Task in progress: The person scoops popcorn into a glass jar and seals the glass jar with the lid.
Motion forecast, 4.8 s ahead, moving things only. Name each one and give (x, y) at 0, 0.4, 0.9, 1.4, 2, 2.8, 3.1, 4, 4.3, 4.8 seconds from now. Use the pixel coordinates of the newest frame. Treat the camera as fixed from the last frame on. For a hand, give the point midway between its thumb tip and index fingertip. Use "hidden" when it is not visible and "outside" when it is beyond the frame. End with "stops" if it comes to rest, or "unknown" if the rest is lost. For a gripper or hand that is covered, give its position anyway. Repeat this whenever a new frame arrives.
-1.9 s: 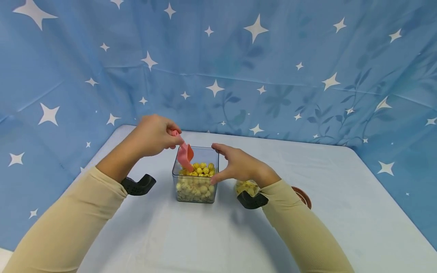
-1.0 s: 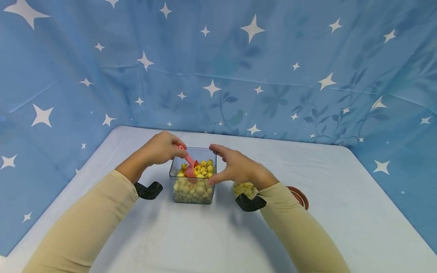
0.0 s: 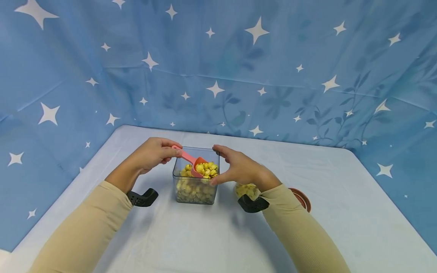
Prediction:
pink plastic scoop: (195, 163) (193, 161) (190, 159) (186, 162) (188, 162) (187, 148) (191, 146) (228, 149) (234, 154) (237, 157)
left hand: (185, 151) (180, 150) (174, 149) (170, 151) (172, 152) (167, 140) (172, 138) (208, 138) (217, 142) (225, 144)

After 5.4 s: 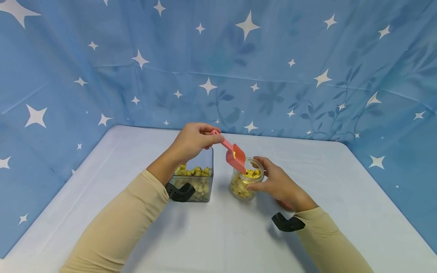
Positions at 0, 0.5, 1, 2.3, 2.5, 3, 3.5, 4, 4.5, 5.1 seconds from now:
pink plastic scoop: (232, 153) (233, 153) (214, 149) (183, 161) stops
brown round jar lid: (288, 196) (288, 196) (288, 196) (288, 196) (288, 196) (288, 196) (288, 196) (292, 197) (287, 193) (274, 172)
left hand: (226, 137) (225, 136) (200, 133) (170, 147) (172, 149) (192, 146) (250, 170) stops
right hand: (253, 172) (253, 172) (253, 171) (257, 173) (258, 174) (273, 178) (290, 189) (295, 197) (291, 192) (275, 168)

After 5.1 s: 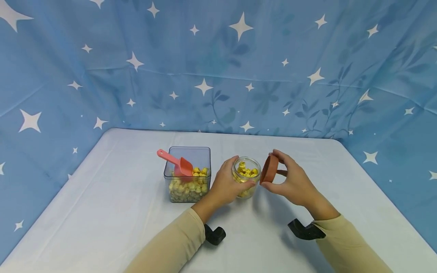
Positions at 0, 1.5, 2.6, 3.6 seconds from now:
brown round jar lid: (270, 170) (247, 167) stops
right hand: (271, 167) (257, 160) (253, 171) (252, 171)

